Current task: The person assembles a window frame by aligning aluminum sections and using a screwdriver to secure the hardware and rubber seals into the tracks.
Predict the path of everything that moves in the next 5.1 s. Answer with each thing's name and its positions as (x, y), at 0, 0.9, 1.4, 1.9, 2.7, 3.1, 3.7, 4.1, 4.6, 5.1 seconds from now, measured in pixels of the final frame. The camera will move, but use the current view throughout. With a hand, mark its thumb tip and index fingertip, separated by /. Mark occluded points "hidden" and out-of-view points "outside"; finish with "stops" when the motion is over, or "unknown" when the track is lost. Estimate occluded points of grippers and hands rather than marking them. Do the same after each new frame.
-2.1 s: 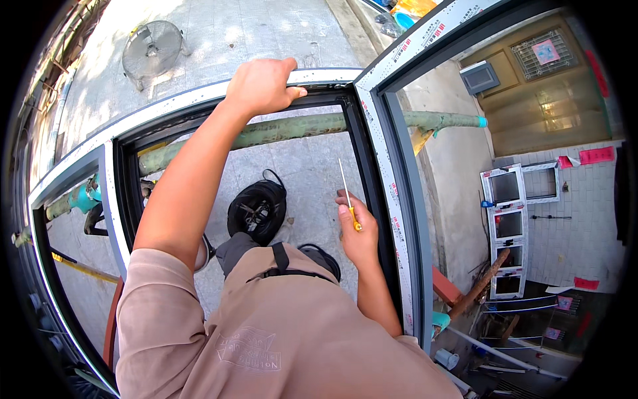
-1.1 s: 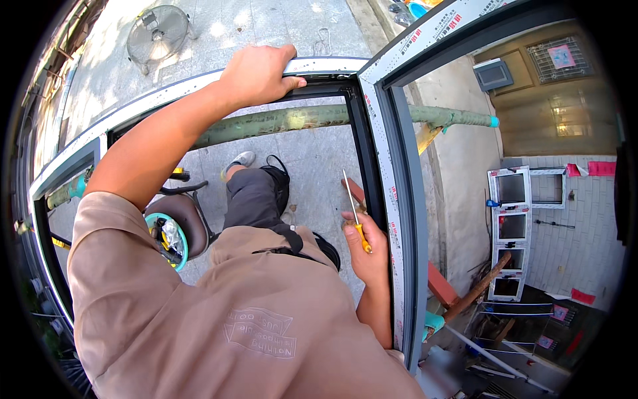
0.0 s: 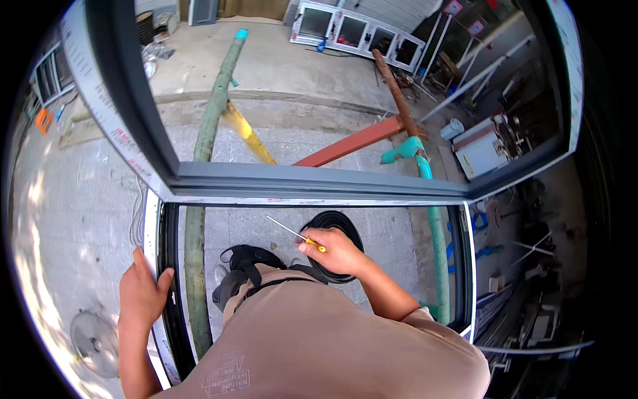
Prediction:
yellow-handled screwdriver: (305, 239) (474, 244) (463, 224) (459, 222) (458, 217) stops
left hand: (165, 274)/(141, 252) (357, 259)/(361, 244) (440, 160)/(434, 159) (451, 179)/(447, 177) (453, 175)/(444, 187) stops
right hand: (300, 249)/(300, 242) (470, 237)/(469, 245) (457, 223)/(466, 227) (453, 224)/(463, 226) (457, 221)/(461, 224) stops

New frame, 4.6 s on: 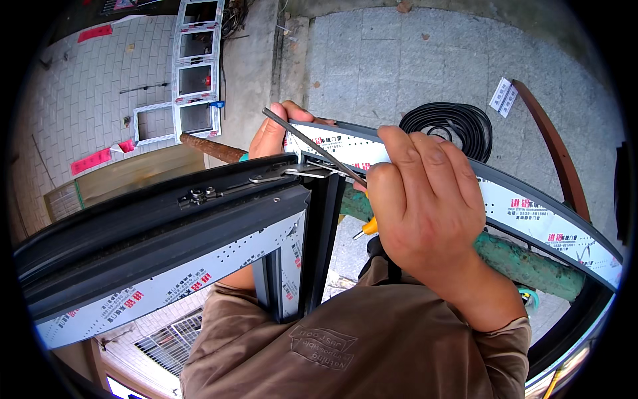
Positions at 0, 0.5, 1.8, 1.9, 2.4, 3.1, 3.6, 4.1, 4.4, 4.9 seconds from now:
yellow-handled screwdriver: (364, 185) (365, 187) (447, 165) (455, 166) (472, 168) (407, 136) (408, 137) (409, 132) (405, 116) (409, 143)
left hand: (267, 107)/(302, 119) (269, 107)/(304, 121) (359, 179)/(355, 133) (361, 172)/(356, 126) (375, 152)/(352, 132) (380, 138)/(354, 122) (372, 137)/(344, 112) (357, 126)/(342, 82) (348, 125)/(333, 80) (253, 272)/(228, 210)
right hand: (372, 175)/(398, 180) (379, 170)/(398, 181) (434, 181)/(461, 177) (440, 183)/(468, 180) (451, 179)/(482, 181) (403, 144)/(433, 126) (396, 145)/(431, 126) (404, 150)/(434, 130) (414, 132)/(430, 111) (416, 149)/(433, 138)

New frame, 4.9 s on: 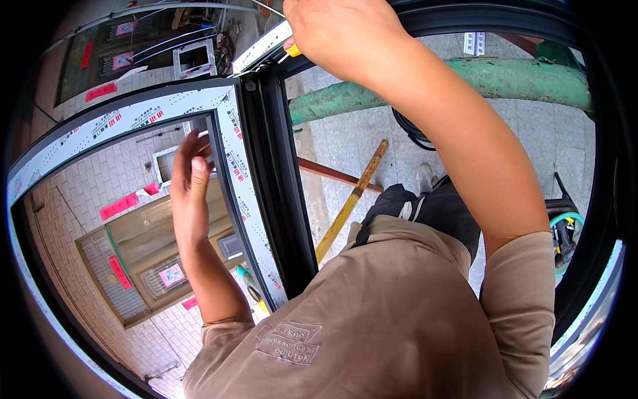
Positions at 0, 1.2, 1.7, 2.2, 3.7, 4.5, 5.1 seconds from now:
yellow-handled screwdriver: (291, 30) (295, 29) (310, 24) (312, 25) (314, 25) (307, 34) (311, 39)
left hand: (204, 157)/(200, 137) (209, 159)/(218, 134) (230, 158)/(220, 136) (226, 159)/(240, 147) (278, 276)/(263, 266) (232, 237)/(253, 227) (223, 98)/(230, 76)
right hand: (296, 30)/(311, 22) (301, 44)/(317, 23) (305, 45)/(319, 14) (308, 46)/(321, 16) (308, 47)/(319, 16) (305, 52)/(319, 23) (308, 56)/(319, 22)

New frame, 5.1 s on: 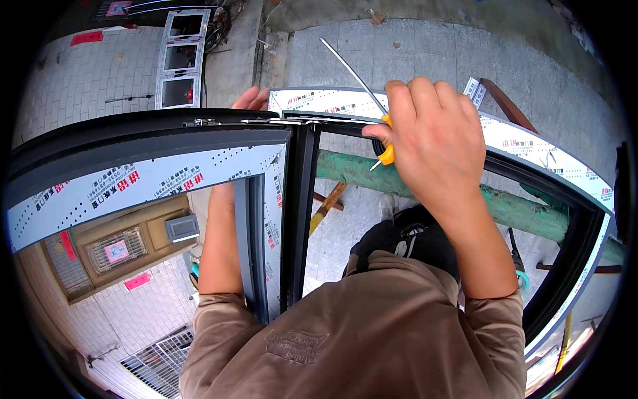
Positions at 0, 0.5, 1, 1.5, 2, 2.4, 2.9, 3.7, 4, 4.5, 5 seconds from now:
yellow-handled screwdriver: (385, 117) (389, 122) (393, 126) (393, 125) (392, 125) (393, 125) (392, 124) (382, 115) (376, 107) (378, 117) (384, 108)
left hand: (243, 119)/(252, 88) (238, 104)/(280, 88) (244, 104)/(279, 89) (245, 98)/(277, 92) (242, 99)/(275, 92) (244, 98)/(276, 93) (245, 96)/(278, 90) (226, 88)/(260, 79) (211, 106)/(258, 93) (197, 188)/(244, 160) (266, 231)/(234, 164)
right hand: (374, 132)/(400, 103) (368, 134)/(397, 92) (365, 136)/(403, 93) (364, 135)/(403, 93) (367, 135)/(402, 93) (369, 132)/(400, 93) (369, 131)/(399, 92) (370, 125)/(394, 102) (378, 116)/(399, 108) stops

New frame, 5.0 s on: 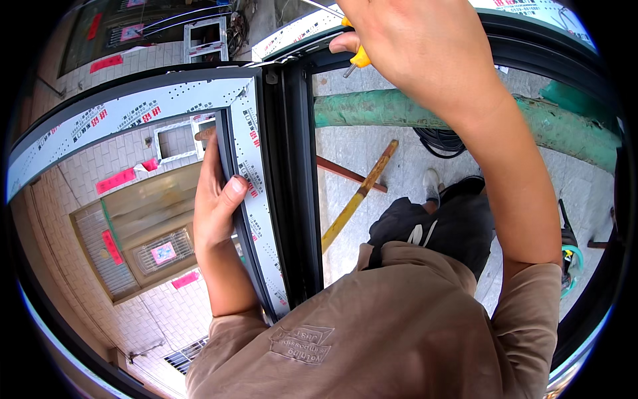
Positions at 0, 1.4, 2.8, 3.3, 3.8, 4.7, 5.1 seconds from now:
yellow-handled screwdriver: (347, 22) (283, 69) (276, 72) (273, 71) (286, 51) outside outside
left hand: (243, 180)/(231, 129) (226, 169)/(255, 133) (213, 158)/(253, 133) (211, 151)/(248, 130) (237, 176)/(244, 149) (296, 211)/(276, 184) (283, 201)/(269, 177)
right hand: (345, 38)/(370, 16) (294, 62)/(296, 36) (291, 61)/(299, 50) (290, 56)/(295, 46) (288, 60)/(299, 37) outside outside

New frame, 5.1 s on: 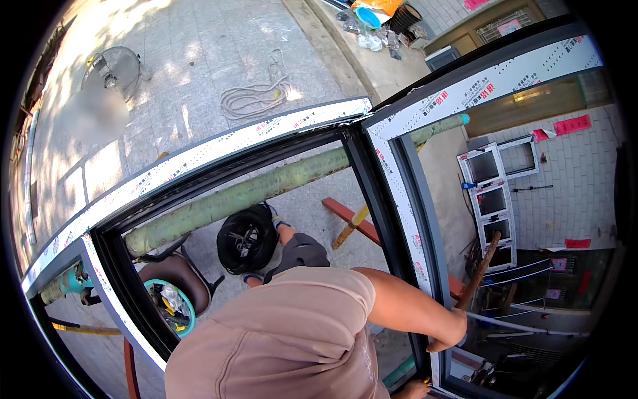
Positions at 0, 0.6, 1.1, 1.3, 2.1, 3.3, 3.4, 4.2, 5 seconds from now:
left hand: (427, 348)/(435, 334) (422, 350)/(434, 336) (423, 349)/(434, 335) (423, 348)/(435, 333) (421, 343)/(425, 326) (427, 347)/(434, 332) (427, 347)/(434, 332) (436, 344)/(441, 334) (329, 132)/(328, 99)

